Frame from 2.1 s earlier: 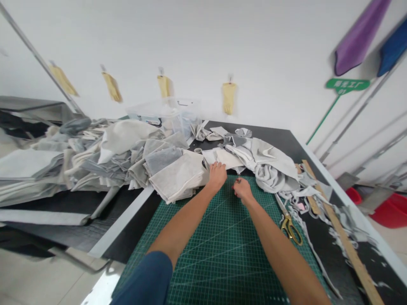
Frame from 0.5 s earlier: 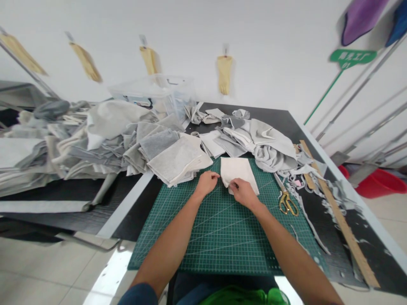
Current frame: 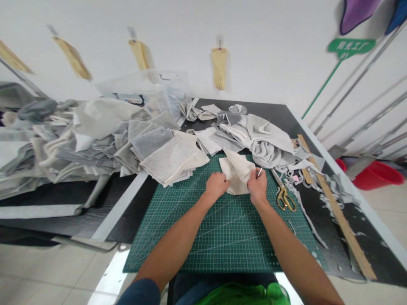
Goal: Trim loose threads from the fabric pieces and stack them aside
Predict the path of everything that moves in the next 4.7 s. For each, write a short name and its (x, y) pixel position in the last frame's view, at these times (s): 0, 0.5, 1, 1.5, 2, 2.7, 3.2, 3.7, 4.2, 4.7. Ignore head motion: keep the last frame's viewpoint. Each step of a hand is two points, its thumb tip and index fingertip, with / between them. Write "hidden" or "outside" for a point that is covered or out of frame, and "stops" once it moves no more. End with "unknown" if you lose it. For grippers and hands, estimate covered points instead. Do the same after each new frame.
cream fabric piece: (237, 172) (236, 178) (236, 191) (237, 195) (235, 197) (233, 197) (234, 198) (234, 198) (230, 196) (229, 193)
small black thread snips: (259, 172) (238, 178) (236, 184) (239, 183) (237, 178) (242, 179) (239, 181) (245, 179) (241, 178) (236, 176)
left hand: (228, 181)/(225, 184) (220, 172)/(222, 168) (223, 166)/(223, 173) (223, 178)/(224, 177) (228, 181)/(223, 170) (226, 175)/(227, 175) (228, 180)/(231, 181) (230, 178)/(231, 180) (225, 175)/(226, 175) (222, 173)/(225, 173)
right hand: (254, 169)/(254, 170) (237, 178)/(233, 176) (235, 186)/(235, 190) (239, 186)/(239, 187) (228, 180)/(227, 170) (231, 177)/(232, 179) (229, 178)/(228, 177) (233, 176)/(233, 177) (234, 177)/(232, 172) (230, 179)/(230, 167)

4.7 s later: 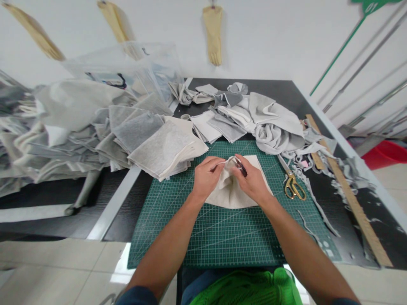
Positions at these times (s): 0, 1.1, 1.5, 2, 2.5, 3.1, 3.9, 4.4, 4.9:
small black thread snips: (240, 166) (240, 171) (243, 172) (248, 166) (245, 168) (241, 169) (248, 165) (241, 170) (250, 168)
left hand: (224, 164)/(227, 163) (225, 166)/(230, 165) (226, 166)/(230, 164) (229, 164)/(229, 165) (228, 165)/(229, 164) (231, 168)/(233, 164) (232, 168)/(232, 165) (217, 161)/(216, 161) (215, 167)/(223, 163)
right hand: (233, 170)/(233, 156) (234, 170)/(230, 167) (237, 168)/(232, 170) (240, 166)/(240, 160) (236, 169)/(236, 160) (236, 169)/(233, 161) (241, 164)/(240, 160) (242, 174)/(237, 162) (251, 171)/(248, 168)

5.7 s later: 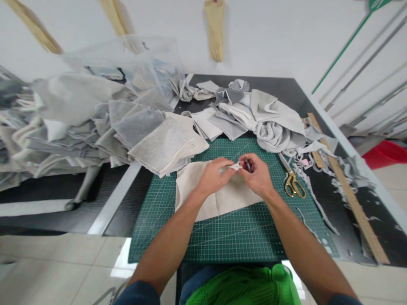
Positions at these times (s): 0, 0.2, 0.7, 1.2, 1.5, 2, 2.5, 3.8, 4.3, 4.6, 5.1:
small black thread snips: (248, 166) (248, 164) (247, 165) (243, 161) (243, 165) (242, 165) (242, 165) (240, 165) (248, 162) (245, 165) (242, 167)
left hand: (233, 169)/(236, 165) (233, 168)/(232, 166) (233, 172)/(234, 169) (234, 168)/(231, 165) (229, 163)/(228, 158) (232, 165)/(232, 163) (233, 166)/(235, 163) (233, 165)/(234, 165) (230, 167)/(227, 161) (230, 167)/(226, 162) (234, 166)/(221, 159)
right hand: (237, 169)/(239, 161) (238, 167)/(240, 159) (238, 167)/(238, 170) (242, 162)/(240, 158) (238, 167)/(237, 161) (238, 167)/(235, 162) (238, 167)/(234, 163) (239, 166)/(234, 165) (242, 162)/(241, 160) (238, 166)/(236, 163) (235, 169)/(233, 166)

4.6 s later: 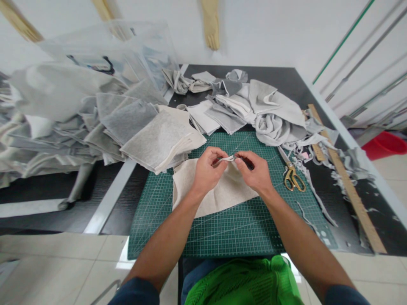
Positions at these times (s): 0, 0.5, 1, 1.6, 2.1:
left hand: (228, 162)/(224, 157) (232, 161)/(219, 154) stops

